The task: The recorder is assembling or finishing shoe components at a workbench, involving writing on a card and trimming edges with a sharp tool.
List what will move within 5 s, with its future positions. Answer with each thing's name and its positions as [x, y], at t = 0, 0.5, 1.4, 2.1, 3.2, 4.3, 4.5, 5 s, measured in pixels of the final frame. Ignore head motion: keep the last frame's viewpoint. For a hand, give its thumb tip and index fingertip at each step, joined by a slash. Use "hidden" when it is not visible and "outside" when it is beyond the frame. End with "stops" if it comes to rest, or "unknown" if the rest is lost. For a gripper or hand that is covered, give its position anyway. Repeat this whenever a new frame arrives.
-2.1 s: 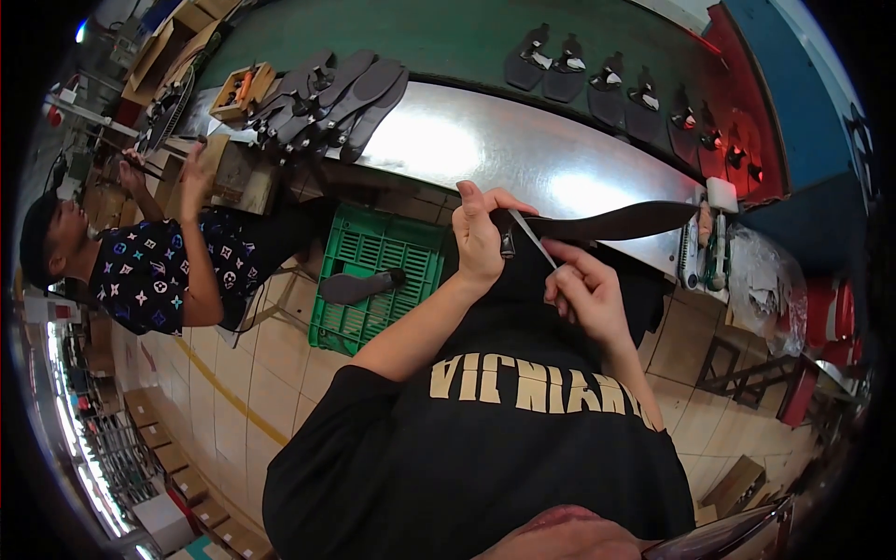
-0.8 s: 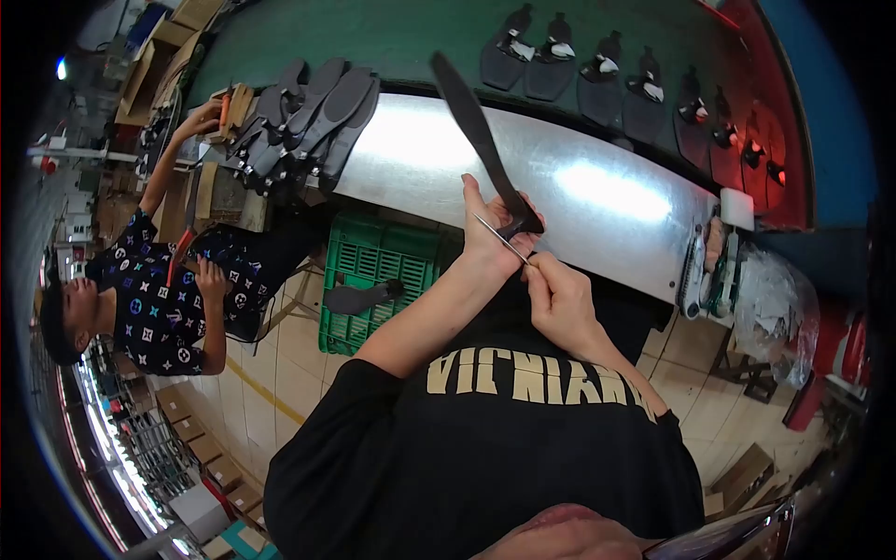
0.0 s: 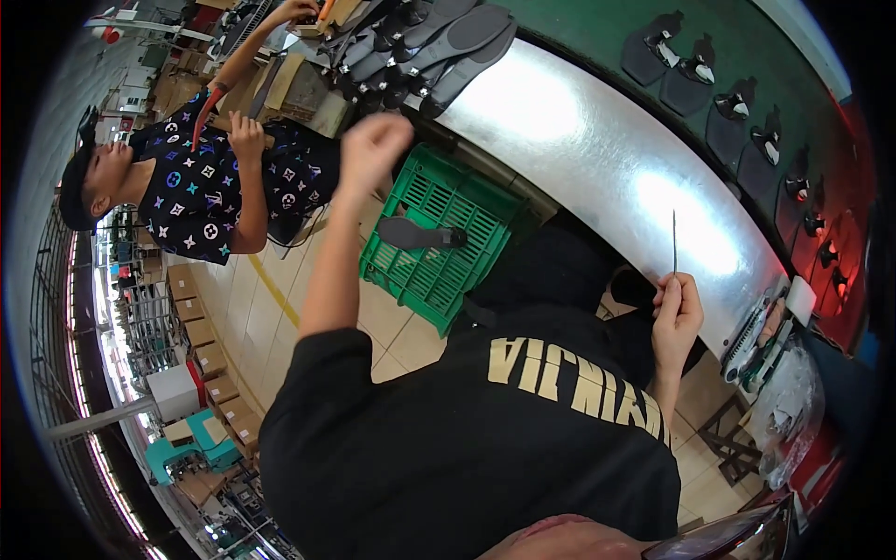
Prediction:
thin metal tool with wooden handle: [675, 273] [643, 287] [663, 292] [649, 323] [612, 358] [747, 264] [748, 279] [748, 293]
black shoe sole with heel: [420, 235] [460, 235] [620, 304] [613, 327] [580, 367] [396, 24] [396, 13] [396, 13]
left hand: [405, 136]/[405, 128] [466, 222]/[466, 208] [632, 238]/[648, 237] [635, 231]/[658, 284] [615, 337]/[605, 354] [383, 54]/[360, 47] [468, 6]/outside [644, 45]/[634, 34]
right hand: [674, 279]/[662, 285] [627, 295]/[630, 293] [629, 296]/[624, 274] [651, 331]/[676, 272] [613, 370]/[618, 328] [744, 281]/[759, 258] [744, 283]/[759, 263] [715, 272]/[720, 254]

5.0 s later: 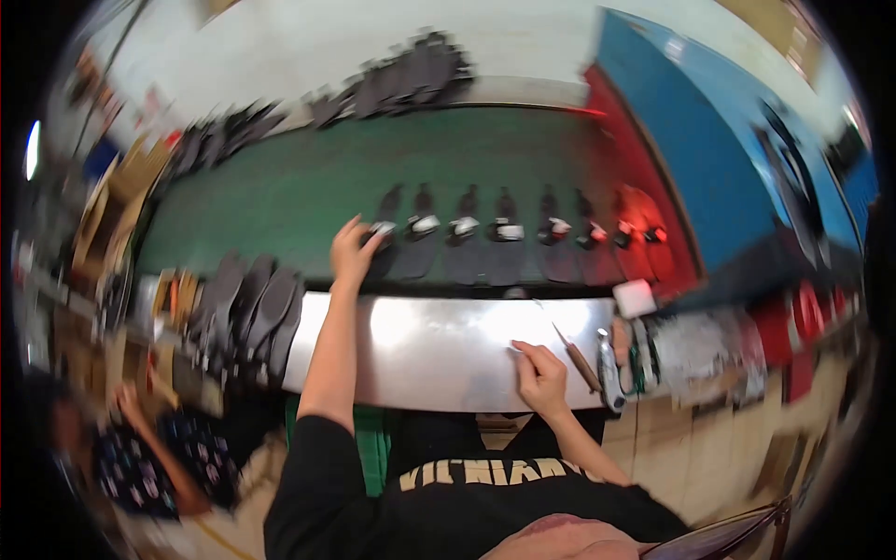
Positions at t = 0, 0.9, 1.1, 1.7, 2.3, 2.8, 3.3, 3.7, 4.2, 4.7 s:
black shoe sole: [378, 245] [535, 385] [503, 399] [486, 418] [490, 420] [495, 429] [506, 428] [500, 430] stops
black heel with white patch: [378, 231] [449, 399] [448, 412] [438, 417] [441, 417] [451, 428] [459, 419] [456, 416] [456, 414] [453, 423]
left hand: [384, 236]/[375, 231] [436, 409]/[441, 384] [436, 414]/[437, 387] [435, 426]/[434, 400] [439, 426]/[440, 398] [438, 435]/[449, 409] [443, 424]/[461, 395] [446, 423]/[458, 394] [448, 421]/[459, 396] [441, 406]/[458, 387]
right hand: [527, 357]/[520, 343] [522, 407]/[549, 393] [496, 438]/[516, 416] [487, 441]/[478, 411] [489, 439]/[478, 409] [485, 444]/[473, 412] [487, 437]/[478, 416] [484, 439]/[476, 426] [474, 446]/[475, 429] [477, 435]/[484, 420]

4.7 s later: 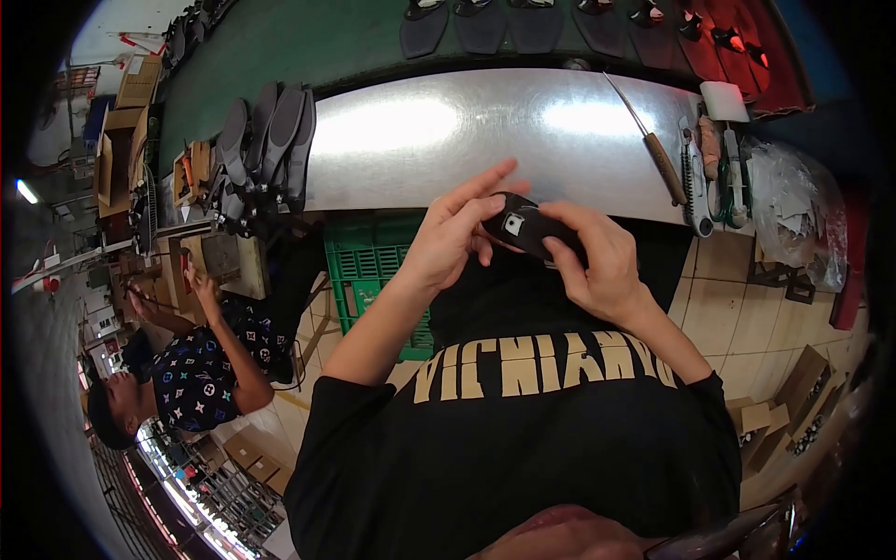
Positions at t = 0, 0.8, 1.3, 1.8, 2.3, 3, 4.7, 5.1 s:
thin metal tool with wooden handle: [650, 137] [650, 137] [650, 137] [645, 145] [534, 241] [532, 213] [530, 183] [521, 183]
black shoe sole: [563, 238] [576, 258] [564, 272] [493, 130] [582, 129] [592, 124] [558, 46] [566, 62]
black heel with white patch: [511, 224] [516, 256] [500, 263] [412, 187] [469, 187] [473, 185] [457, 159] [470, 162]
left hand: [494, 200]/[517, 176] [520, 224]/[535, 231] [518, 238]/[528, 233] [403, 164]/[415, 152] [465, 147]/[488, 153] [476, 145]/[494, 151] [417, 104]/[464, 112] [450, 99]/[481, 117]
right hand: [543, 243]/[554, 222] [551, 245]/[562, 244] [550, 253]/[548, 246] [623, 146]/[634, 120] [535, 243]/[535, 181] [536, 218]/[534, 167] [526, 206]/[528, 203] [525, 190]/[525, 190]

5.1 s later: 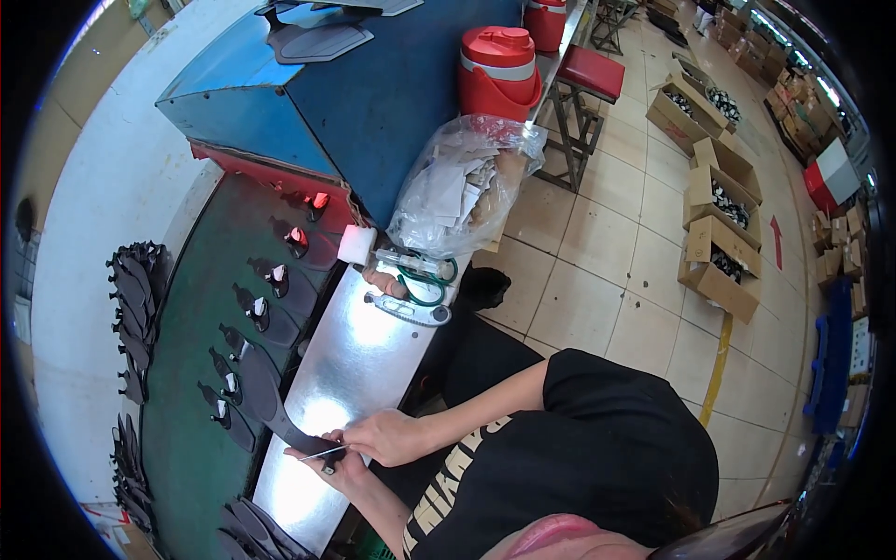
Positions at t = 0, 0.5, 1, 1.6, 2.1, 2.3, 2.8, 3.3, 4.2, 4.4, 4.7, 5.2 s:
thin metal tool with wooden handle: [349, 447] [345, 403] [343, 363] [341, 373] [339, 374] [342, 356] [339, 363] [334, 371] stops
black shoe sole: [270, 402] [243, 450] outside [243, 550] stops
black heel with white patch: [330, 461] [283, 494] outside hidden hidden hidden hidden hidden hidden hidden hidden hidden
black shoe sole: [231, 420] [231, 420] [231, 420] [229, 424] [227, 427] [204, 442] [325, 428] [344, 453] [360, 463] [359, 463] [362, 462] [370, 454]
black heel with white patch: [220, 410] [220, 410] [220, 410] [225, 422] [229, 432] [197, 447] [338, 437] [353, 465] [350, 471] [352, 470] [356, 472] [363, 472]
left hand: [285, 448]/[305, 437] [258, 491]/[255, 484] outside [223, 436]/[208, 434] [228, 428]/[222, 428] [201, 449]/[194, 450] [340, 448]/[326, 426] [348, 474]/[330, 459] [357, 481]/[335, 466] [361, 481]/[341, 467] [365, 480]/[342, 466] [369, 484]/[350, 465]
right hand: [354, 447]/[357, 445] [343, 419]/[344, 420] [345, 364]/[355, 372] [349, 384]/[353, 385] [341, 384]/[319, 369] [349, 368]/[329, 357] [331, 410]/[318, 391] [373, 455]/[364, 438] [387, 455]/[353, 449] stops

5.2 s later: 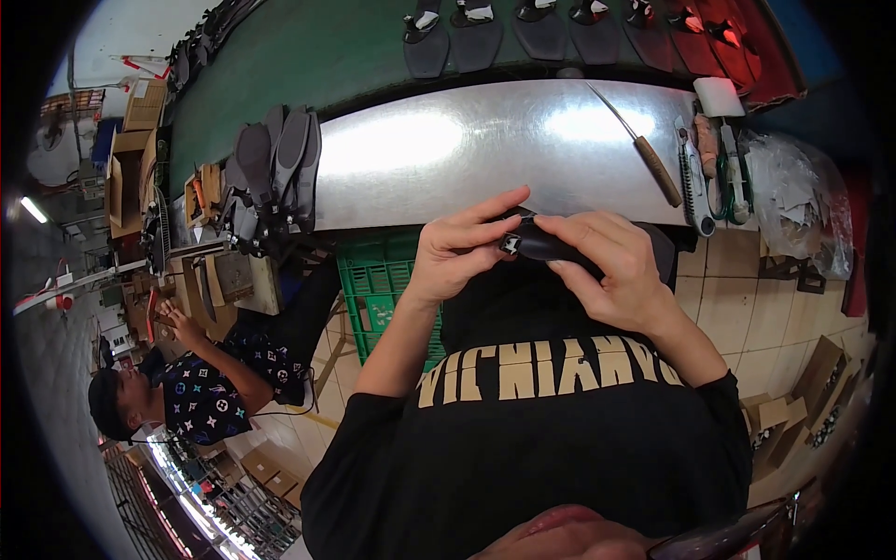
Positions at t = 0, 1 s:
right hand: [565, 265]/[551, 223] [559, 261]/[547, 244]

